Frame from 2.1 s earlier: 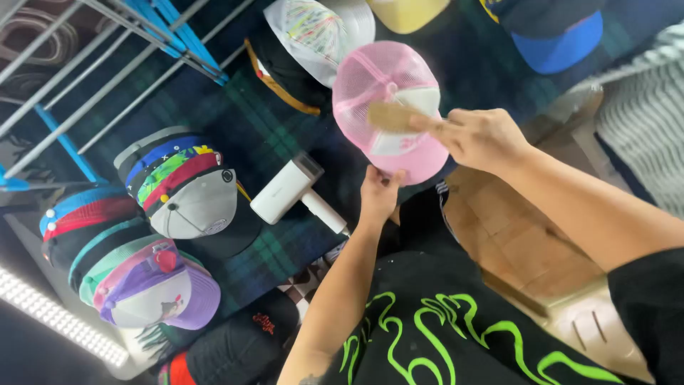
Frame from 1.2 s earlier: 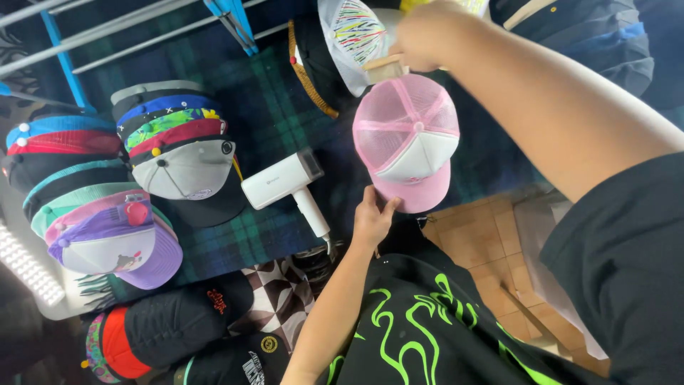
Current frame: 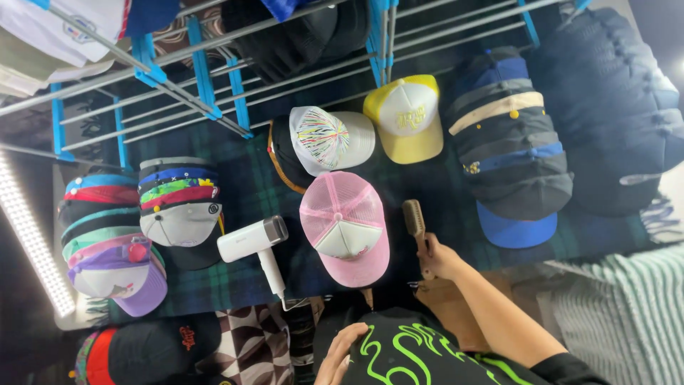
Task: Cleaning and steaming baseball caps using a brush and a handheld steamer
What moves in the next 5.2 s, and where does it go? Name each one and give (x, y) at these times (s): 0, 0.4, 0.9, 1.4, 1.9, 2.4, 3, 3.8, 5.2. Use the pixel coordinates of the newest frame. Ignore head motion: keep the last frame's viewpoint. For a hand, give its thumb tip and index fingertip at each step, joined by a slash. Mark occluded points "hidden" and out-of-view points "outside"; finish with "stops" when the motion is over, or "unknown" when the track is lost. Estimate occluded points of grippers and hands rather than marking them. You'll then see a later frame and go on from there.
pink and white mesh cap: (344, 227) (345, 227) (355, 224) (351, 221) (311, 232) (308, 223) (338, 204) (302, 236) (152, 360)
wooden brush: (418, 235) (412, 235) (411, 256) stops
white handheld steamer: (254, 242) (254, 242) (254, 242) (254, 242) (254, 242) (254, 242) (254, 242) (254, 242) (238, 248)
left hand: (350, 355)/(366, 329) (344, 260)/(306, 236) (341, 265)/(319, 239) (320, 267)/(309, 237) (270, 275)/(274, 239) (291, 278)/(291, 236) (362, 266)/(353, 213) (306, 282)/(302, 243) (172, 372)/(202, 314)
right hand: (418, 253)/(423, 239) (418, 252)/(417, 235) (397, 249)/(405, 223) (388, 254)/(400, 233) (356, 277)/(363, 253) (341, 281)/(349, 238) (397, 256)/(387, 246) (387, 250)/(375, 236) (276, 277)/(283, 264)

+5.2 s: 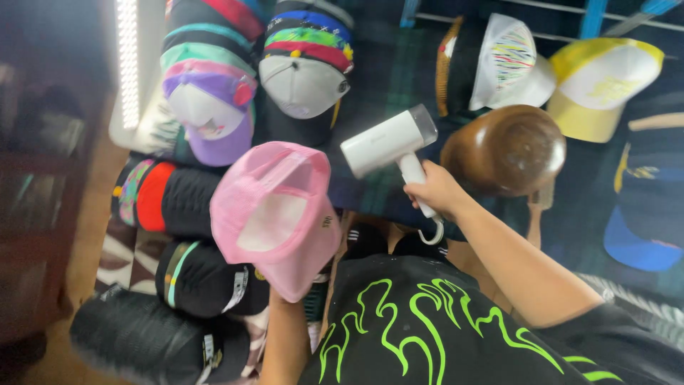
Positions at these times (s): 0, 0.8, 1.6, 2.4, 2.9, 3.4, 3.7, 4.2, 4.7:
pink and white mesh cap: (276, 216) (464, 120) (542, 113) (516, 102) (528, 93) (506, 77) (520, 78) (492, 59) (449, 65)
white handheld steamer: (390, 143) outside (607, 156) (612, 165) (635, 167) (581, 203) (604, 199) (598, 211) (601, 199)
left hand: (290, 237)/(324, 194) (524, 176)/(576, 135) (540, 177)/(598, 143) (490, 184)/(553, 138) (505, 170)/(563, 128) (497, 154)/(539, 116) (514, 162)/(527, 124) (514, 153)/(496, 121) (505, 127)/(475, 107)
right hand: (405, 191)/(412, 182) (660, 301)/(628, 272) (586, 212)/(610, 207) (576, 210)/(607, 207) (592, 219)/(619, 223) (561, 263)/(580, 273) (581, 268)/(588, 254) (574, 273)/(579, 264) (591, 253)/(595, 254)

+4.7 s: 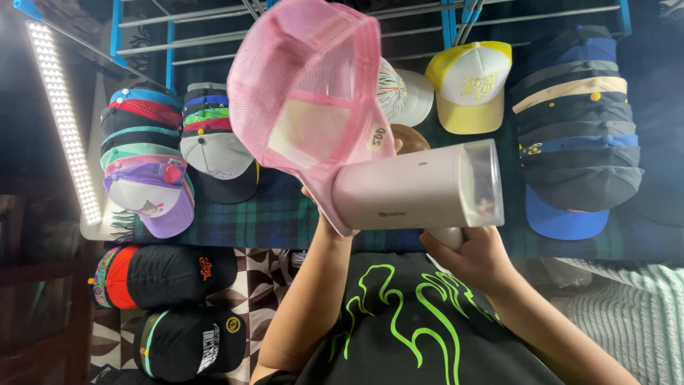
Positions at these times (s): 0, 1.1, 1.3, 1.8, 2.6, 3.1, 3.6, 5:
pink and white mesh cap: (310, 105) (385, 160) (384, 176) (386, 182) (399, 187) (388, 181) stops
white handheld steamer: (418, 189) (554, 183) (542, 183) (522, 177) (541, 203) (527, 237) (457, 244) (438, 251)
left hand: (362, 144)/(346, 131) (402, 200)/(338, 167) (409, 218)/(345, 192) (407, 220)/(351, 202) (426, 131)/(410, 124) (451, 132)/(438, 125) (344, 168)/(346, 157) (362, 229)/(369, 231)
right hand: (427, 237)/(437, 237) (540, 224)/(543, 222) (538, 225)/(542, 221) (528, 216)/(532, 213) (534, 250)/(541, 240) (514, 276)/(519, 272) (431, 270)/(448, 266) (413, 275)/(425, 272)

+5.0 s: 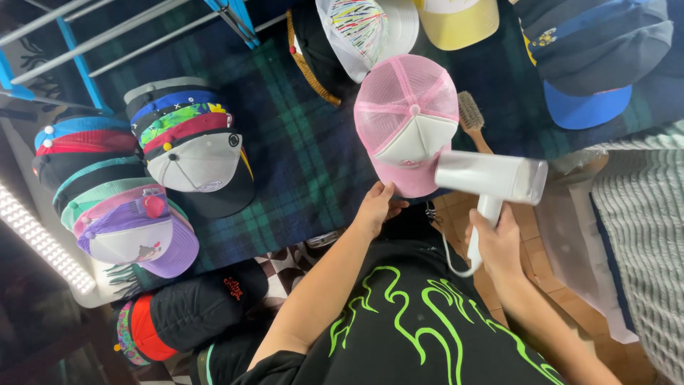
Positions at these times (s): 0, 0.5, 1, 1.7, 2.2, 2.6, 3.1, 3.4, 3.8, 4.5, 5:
white handheld steamer: (491, 178) (479, 196) (471, 198) (376, 206) (382, 206) (469, 192) (447, 212) (417, 211) (367, 193) (425, 205) (490, 161)
left hand: (390, 184)/(395, 184) (391, 182)/(397, 185) (393, 183)/(398, 188) (354, 176)/(397, 174) (350, 177)/(394, 181) (356, 172)/(389, 181) (358, 176)/(388, 185) (396, 188)/(399, 188) (397, 193)/(397, 191) (398, 189)/(398, 186) (394, 192)/(391, 187)
right hand: (472, 212)/(481, 204) (456, 229)/(467, 217) (450, 228)/(451, 239) (389, 235)/(401, 210) (400, 237)/(409, 210) (455, 218)/(479, 212) (452, 251)/(464, 218) (437, 247)/(438, 215) (393, 227)/(389, 199) (460, 221)/(452, 199) (508, 187)/(504, 158)

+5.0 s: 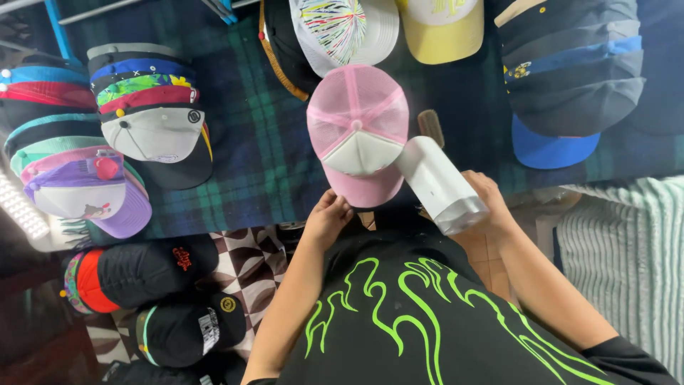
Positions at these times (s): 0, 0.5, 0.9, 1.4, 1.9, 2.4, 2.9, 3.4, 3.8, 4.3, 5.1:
white handheld steamer: (440, 185) (459, 127) (444, 44) (391, 3) outside (465, 27) (438, 187) (361, 215) (294, 196) (273, 146) (290, 44)
left hand: (344, 198)/(344, 191) (345, 194)/(344, 186) (355, 189)/(330, 175) (354, 190)/(330, 178) (352, 188)/(331, 174) (339, 192)/(340, 192) (443, 216)/(421, 182) (356, 225)/(361, 209) (312, 209)/(322, 209) (282, 166)/(292, 182) (281, 62)/(294, 80)
right hand: (451, 214)/(453, 185) (452, 159)/(446, 152) (455, 68)/(451, 76) (412, 30)/(419, 35) (369, 7)/(383, 9) (484, 70)/(483, 63) (448, 208)/(443, 208) (370, 248)/(364, 233) (318, 243)/(309, 216) (431, 283)/(435, 270) (418, 323)/(420, 314)

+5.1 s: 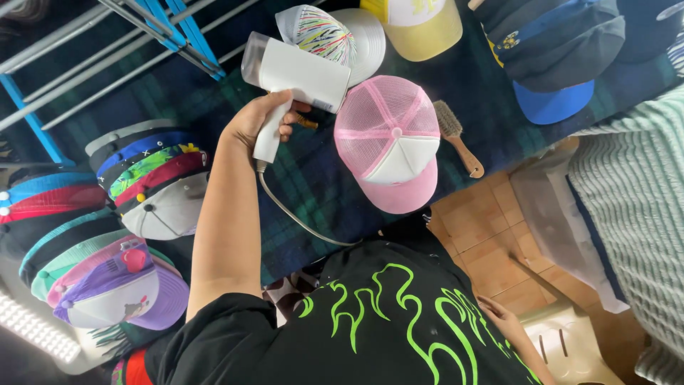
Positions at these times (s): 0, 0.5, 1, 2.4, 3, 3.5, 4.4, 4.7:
white handheld steamer: (296, 74) (292, 164) (346, 175) (423, 23) (430, 115) (389, 182) (351, 130) (364, 93)
left hand: (292, 93)/(306, 107) (312, 190)/(309, 192) (367, 203)/(356, 196) (423, 74)/(395, 63) (448, 160)/(414, 156) (423, 197)/(403, 219) (390, 156)/(359, 173) (395, 134)/(358, 138)
right hand: (482, 307)/(478, 298) (468, 197)/(462, 189) (406, 138)/(399, 77) (422, 155)/(408, 79) (428, 157)/(411, 76) (435, 153)/(414, 77) (422, 159)/(391, 81) (422, 159)/(392, 72)

